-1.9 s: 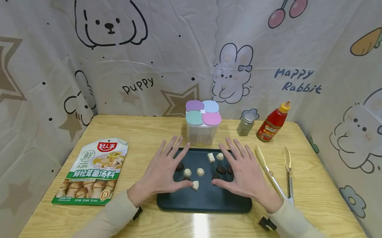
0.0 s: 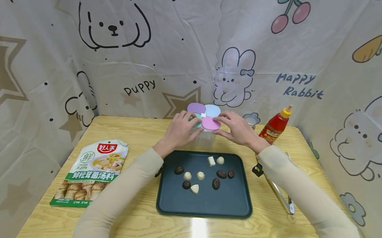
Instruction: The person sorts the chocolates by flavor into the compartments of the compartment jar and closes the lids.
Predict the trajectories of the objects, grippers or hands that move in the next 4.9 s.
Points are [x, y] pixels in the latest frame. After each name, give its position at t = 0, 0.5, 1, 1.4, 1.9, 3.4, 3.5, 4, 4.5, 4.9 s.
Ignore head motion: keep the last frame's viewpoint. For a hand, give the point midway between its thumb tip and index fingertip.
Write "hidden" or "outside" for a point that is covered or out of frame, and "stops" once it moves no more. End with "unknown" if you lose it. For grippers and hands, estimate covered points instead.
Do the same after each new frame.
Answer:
metal tongs with cream tips: [280, 186] [280, 186] [280, 186] [280, 186] [280, 186] [280, 186] [280, 186] [280, 186] [280, 186] [273, 180]
left hand: [201, 125] [193, 123] [190, 122] [191, 122] [190, 122] [196, 118] stops
right hand: [213, 127] [207, 130] [200, 131] [198, 129] [199, 127] [232, 135] [239, 139] [268, 164] [282, 183] [279, 185]

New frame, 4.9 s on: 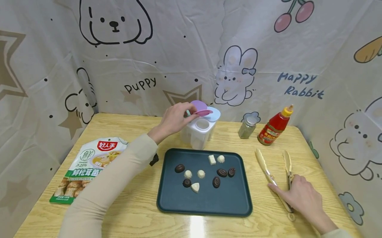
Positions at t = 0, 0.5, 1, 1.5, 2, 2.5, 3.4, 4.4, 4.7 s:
metal tongs with cream tips: [280, 179] [281, 172] [272, 175] [266, 183] [262, 182] [265, 172] [241, 130] [250, 144] [255, 159]
dark chocolate: [232, 172] [232, 172] [232, 172] [232, 172] [231, 172] [230, 159] [208, 121] [199, 144] [199, 144]
right hand: [279, 184] [282, 174] [275, 178] [269, 184] [267, 184] [265, 172] [246, 133] [254, 145] [259, 159]

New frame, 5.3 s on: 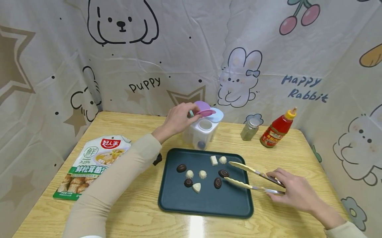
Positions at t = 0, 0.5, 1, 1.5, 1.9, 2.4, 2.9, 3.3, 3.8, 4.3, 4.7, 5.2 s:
metal tongs with cream tips: [258, 181] [255, 183] [255, 180] [254, 157] [248, 135] [243, 131] [251, 143] [257, 169] [252, 190] [250, 192] [251, 188] [252, 165]
oval dark chocolate: [224, 173] [224, 173] [222, 169] [219, 144] [212, 124] [209, 122] hidden hidden hidden hidden hidden hidden
oval dark chocolate: [218, 183] [218, 183] [218, 183] [218, 183] [218, 183] [218, 183] [218, 183] [218, 183] [218, 183] [217, 183] [218, 178] [217, 154]
right hand: [264, 183] [262, 186] [261, 182] [260, 158] [254, 139] [250, 135] [255, 146] [260, 170] [256, 190] [254, 193] [256, 188] [255, 166]

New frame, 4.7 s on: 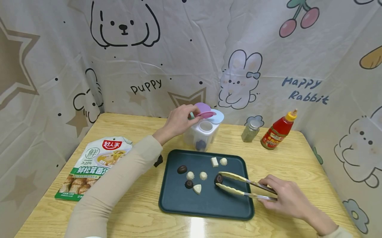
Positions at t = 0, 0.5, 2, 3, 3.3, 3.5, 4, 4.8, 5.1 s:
metal tongs with cream tips: [251, 189] [253, 167] [241, 133] [224, 180] [220, 181] [218, 181] [215, 182] [231, 170] [240, 159]
oval dark chocolate: [218, 179] [218, 155] hidden hidden hidden hidden hidden hidden hidden
round dark chocolate: [189, 184] [189, 184] [189, 184] [189, 184] [189, 184] [189, 184] [185, 186] [198, 167] [207, 152]
right hand: [256, 190] [255, 168] [247, 137] [230, 179] [225, 180] [222, 180] [218, 180] [236, 171] [245, 159]

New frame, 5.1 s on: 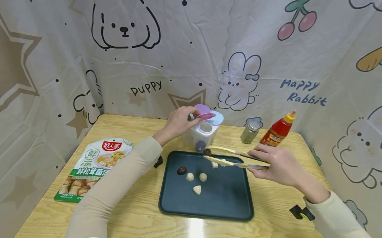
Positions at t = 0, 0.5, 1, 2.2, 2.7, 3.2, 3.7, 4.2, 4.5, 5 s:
metal tongs with cream tips: [240, 159] [244, 136] [241, 132] [220, 166] [213, 167] [211, 164] [211, 163] [217, 161] [227, 162] [245, 147]
round dark chocolate: [207, 153] [211, 127] [205, 128] hidden hidden hidden hidden hidden hidden hidden
oval dark chocolate: [181, 171] [181, 171] [181, 171] [181, 171] [181, 171] [181, 171] [183, 167] [189, 161] [197, 158] [210, 137]
right hand: [245, 160] [248, 139] [246, 136] [225, 167] [216, 166] [215, 163] [215, 163] [221, 161] [232, 162] [250, 149]

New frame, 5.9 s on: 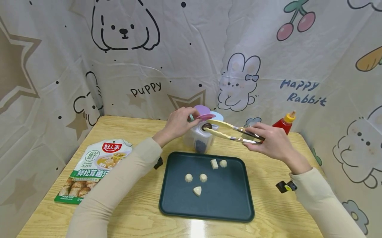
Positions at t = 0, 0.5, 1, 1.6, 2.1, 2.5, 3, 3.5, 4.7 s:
metal tongs with cream tips: [238, 134] [258, 142] [276, 157] [278, 169] [280, 171] [280, 173] stops
right hand: [244, 138] [259, 145] [278, 161] [280, 171] [284, 174] [284, 176] [286, 174] [261, 151] [211, 126]

